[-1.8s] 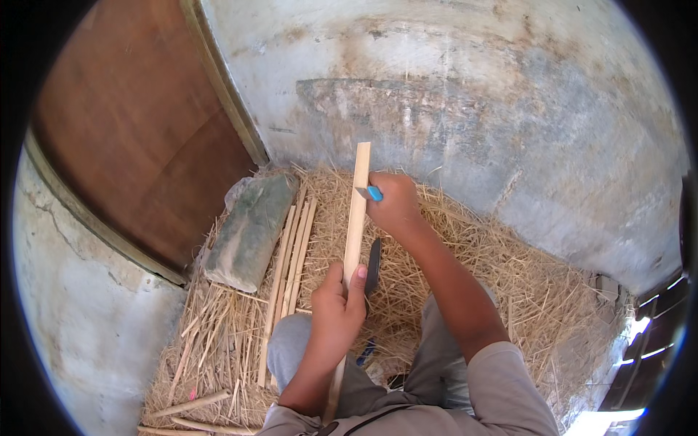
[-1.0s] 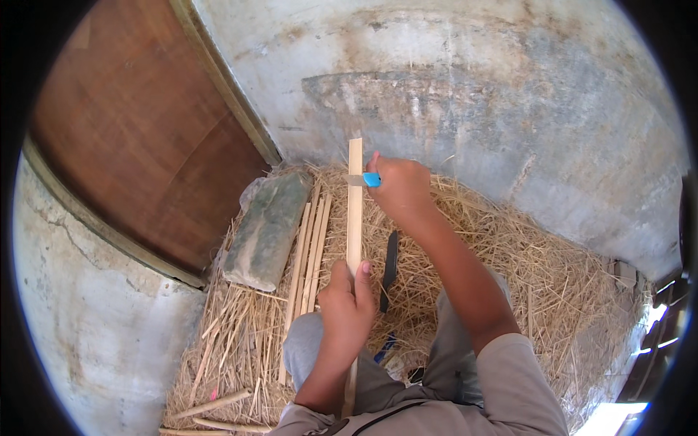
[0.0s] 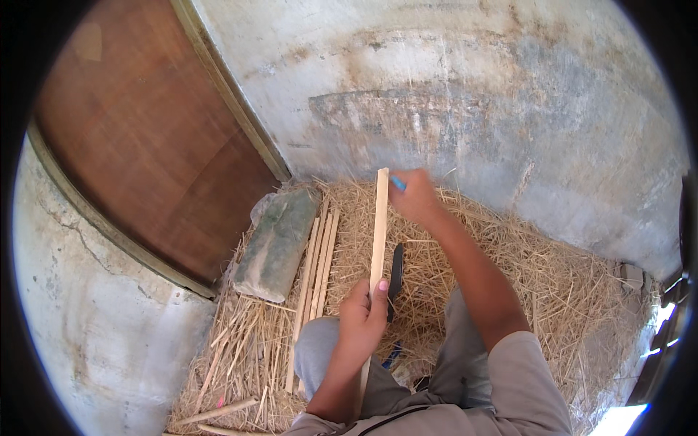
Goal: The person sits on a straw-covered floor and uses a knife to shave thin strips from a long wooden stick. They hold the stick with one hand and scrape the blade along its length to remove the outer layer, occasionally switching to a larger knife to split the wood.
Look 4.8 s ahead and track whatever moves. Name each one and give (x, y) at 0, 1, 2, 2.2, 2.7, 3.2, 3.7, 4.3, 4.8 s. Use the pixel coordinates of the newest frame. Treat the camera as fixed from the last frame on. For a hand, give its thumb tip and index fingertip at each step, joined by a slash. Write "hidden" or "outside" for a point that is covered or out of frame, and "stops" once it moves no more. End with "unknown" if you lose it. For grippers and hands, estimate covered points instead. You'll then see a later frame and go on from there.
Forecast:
long pale bamboo strip: (376, 281) (440, 321) (351, 274) (346, 275) (378, 270) (366, 272) (372, 277) (371, 279) (378, 277)
blue utility knife: (398, 184) (443, 126) (390, 175) (379, 186) (402, 160) (387, 213) (398, 182) (398, 206) (413, 198)
left hand: (382, 282)/(381, 296) (442, 332)/(435, 334) (343, 259)/(367, 271) (343, 254)/(353, 266) (390, 267)/(390, 280) (371, 267)/(372, 283) (376, 272)/(377, 286) (376, 275)/(377, 288) (381, 277)/(382, 292)
right hand: (384, 176)/(390, 185) (432, 129)/(430, 141) (376, 171)/(384, 187) (369, 187)/(374, 189) (399, 168)/(403, 176) (376, 215)/(378, 215) (393, 171)/(398, 180) (378, 200)/(389, 207) (395, 199)/(401, 196)

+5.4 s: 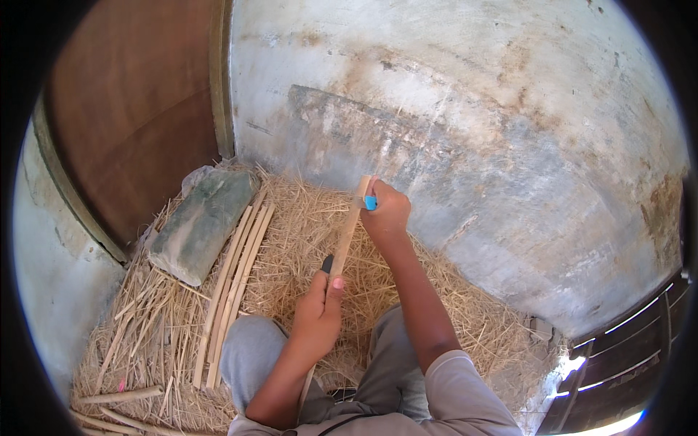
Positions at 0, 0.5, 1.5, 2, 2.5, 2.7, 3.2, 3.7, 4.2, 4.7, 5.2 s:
long pale bamboo strip: (335, 279) (330, 280) (342, 302) (359, 318) (333, 307) (335, 303) (373, 328) (327, 290) (352, 276) (351, 285) (341, 285)
blue utility knife: (371, 203) (362, 191) (379, 240) (448, 194) (369, 243) (369, 238) (407, 193) (398, 223) (379, 218) (382, 206) (370, 211)
left hand: (340, 280)/(335, 290) (336, 276)/(331, 291) (353, 299)/(342, 307) (366, 319)/(357, 328) (339, 303)/(336, 320) (339, 302)/(334, 317) (379, 338)/(368, 335) (330, 277)/(336, 309) (358, 262)/(355, 288) (348, 273)/(352, 302) (336, 274)/(343, 303)
right hand: (367, 182)/(372, 198) (356, 175)/(360, 190) (367, 238)/(375, 238) (437, 188)/(436, 203) (357, 240)/(364, 237) (363, 233)/(366, 232) (400, 189)/(400, 197) (383, 211)/(384, 226) (372, 210)/(374, 210) (379, 198)/(381, 201) (366, 210)/(367, 208)

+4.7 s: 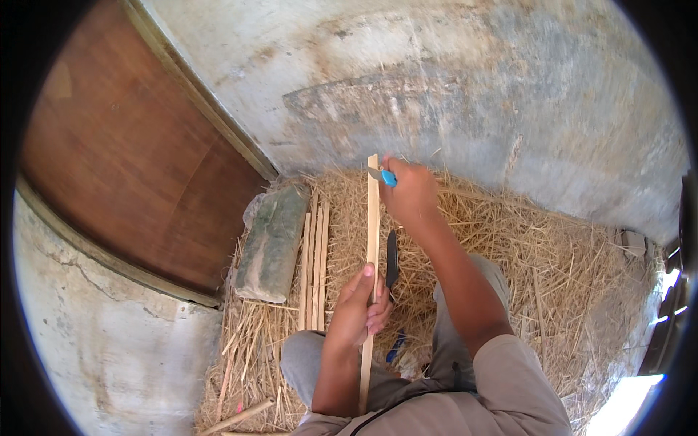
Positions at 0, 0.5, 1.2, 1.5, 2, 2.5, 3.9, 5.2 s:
long pale bamboo strip: (372, 275) (363, 278) (370, 277) (369, 277) (351, 276) (365, 270) (362, 271) (360, 273)
blue utility knife: (388, 179) (379, 190) (390, 180) (391, 177) (432, 173) (384, 213) (374, 194) (375, 217)
left hand: (364, 265)/(378, 292) (355, 269)/(370, 294) (363, 274)/(378, 297) (364, 272)/(379, 294) (350, 272)/(361, 296) (364, 273)/(373, 297) stops
right hand: (381, 173)/(385, 174) (375, 190)/(375, 188) (385, 178)/(387, 177) (395, 173)/(398, 171) (415, 170)/(418, 170) (366, 209)/(368, 207) (368, 200)/(373, 198) (366, 209)/(370, 205)

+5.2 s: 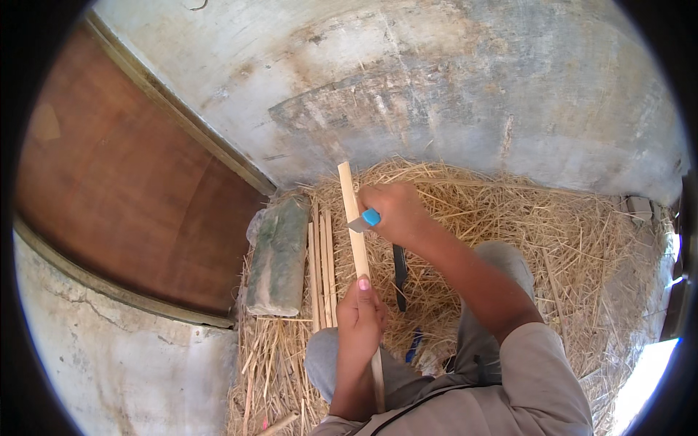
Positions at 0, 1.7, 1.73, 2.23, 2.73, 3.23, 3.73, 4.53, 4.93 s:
long pale bamboo strip: (363, 278) (363, 279) (363, 279) (379, 283) (372, 285) (368, 288) (360, 288) (361, 293) (359, 296)
blue utility knife: (372, 218) (376, 213) (376, 212) (380, 160) (391, 188) (379, 228) (370, 229) (374, 228) (370, 253)
left hand: (363, 280)/(376, 304) (364, 270)/(375, 294) (366, 271)/(376, 296) (383, 277)/(394, 300) (375, 272)/(389, 280) (373, 274)/(374, 273) (364, 279)/(363, 279) (364, 283)/(373, 277) (359, 285)/(362, 281)
right hand: (361, 211)/(365, 207) (362, 212)/(376, 223) (363, 210)/(376, 221) (384, 151)/(394, 167) (374, 190)/(392, 203) (378, 231)/(378, 226) (363, 221)/(372, 224) (375, 224)/(382, 223) (376, 252)/(378, 249)

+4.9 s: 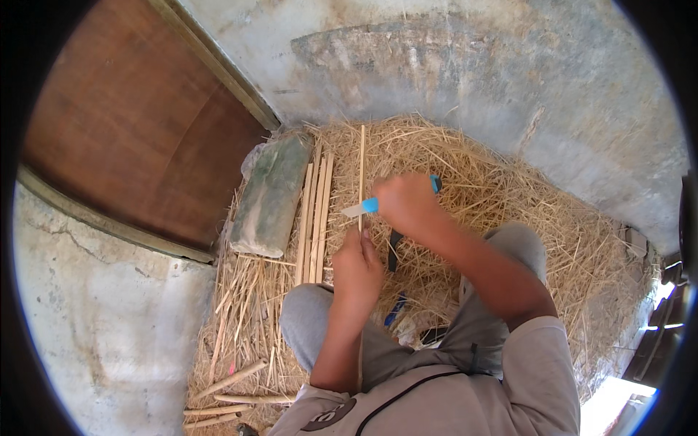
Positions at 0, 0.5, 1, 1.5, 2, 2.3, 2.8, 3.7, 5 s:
long pale bamboo strip: (361, 245) (407, 260) (361, 241) (375, 246) (367, 244) (365, 245) (399, 255) (369, 235) (356, 235)
blue utility knife: (380, 202) (439, 103) (379, 201) (395, 173) (387, 202) (384, 196) (452, 111) (385, 200) (376, 206)
left hand: (365, 233)/(367, 229) (406, 258)/(406, 256) (367, 234)/(372, 232) (381, 239)/(389, 240) (373, 234)/(379, 243) (374, 232)/(372, 246) (406, 254)/(407, 268) (365, 230)/(378, 256) (353, 227)/(369, 250)
right hand: (386, 203)/(388, 199) (434, 114)/(438, 121) (385, 202)/(388, 197) (404, 178)/(407, 178) (397, 206)/(401, 206) (392, 195)/(397, 192) (449, 119)/(455, 129) (377, 191)/(385, 187) (356, 201)/(368, 196)

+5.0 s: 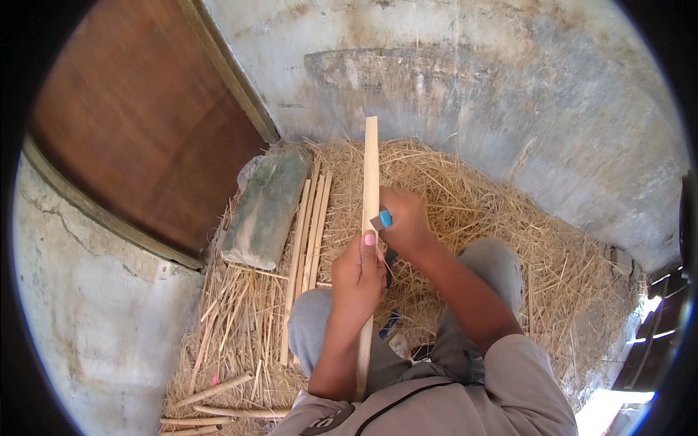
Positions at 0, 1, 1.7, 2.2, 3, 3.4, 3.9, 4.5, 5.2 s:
long pale bamboo strip: (369, 244) (379, 246) (344, 222) (378, 201) (382, 199) (385, 200) (385, 197) (406, 198) (408, 199)
blue utility knife: (385, 219) (400, 182) (414, 171) (446, 121) (401, 135) (409, 75) (417, 162) (439, 40) (449, 82)
left hand: (367, 235)/(379, 259) (379, 239)/(387, 261) (354, 196)/(366, 200) (384, 209)/(387, 233) (381, 201)/(388, 227) (380, 204)/(386, 232) (382, 210)/(389, 239) (401, 223)/(406, 254) (406, 227)/(408, 260)
right hand: (366, 213)/(377, 210) (379, 168)/(384, 185) (386, 155)/(375, 166) (429, 102)/(430, 123) (390, 132)/(398, 138) (393, 86)/(399, 94) (400, 155)/(404, 149) (419, 50)/(420, 62) (436, 85)/(442, 84)

